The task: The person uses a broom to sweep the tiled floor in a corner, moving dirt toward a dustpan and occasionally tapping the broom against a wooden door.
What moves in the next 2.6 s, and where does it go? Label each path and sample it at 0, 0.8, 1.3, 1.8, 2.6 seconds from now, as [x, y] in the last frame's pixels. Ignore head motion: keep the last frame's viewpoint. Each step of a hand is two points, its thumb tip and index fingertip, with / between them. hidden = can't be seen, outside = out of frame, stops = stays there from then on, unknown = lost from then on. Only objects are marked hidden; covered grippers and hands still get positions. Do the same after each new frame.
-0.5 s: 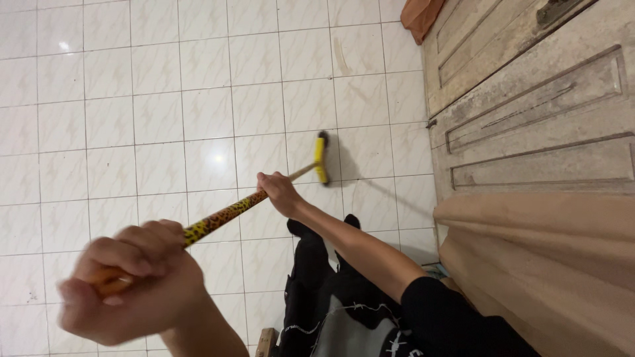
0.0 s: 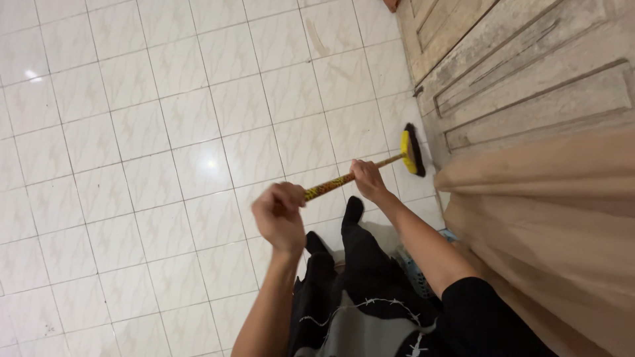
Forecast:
yellow broom with patterned handle: [347, 178] [283, 210] [341, 227] [295, 238] [330, 252]
left hand: [267, 193]/[285, 210] [131, 260]/[167, 272] [268, 256]/[286, 276] [185, 316]/[211, 327] [260, 303]/[267, 322]
right hand: [355, 162]/[357, 175] [308, 179]/[313, 192] [350, 203]/[350, 209] [309, 200]/[309, 208] [332, 223]/[334, 229]

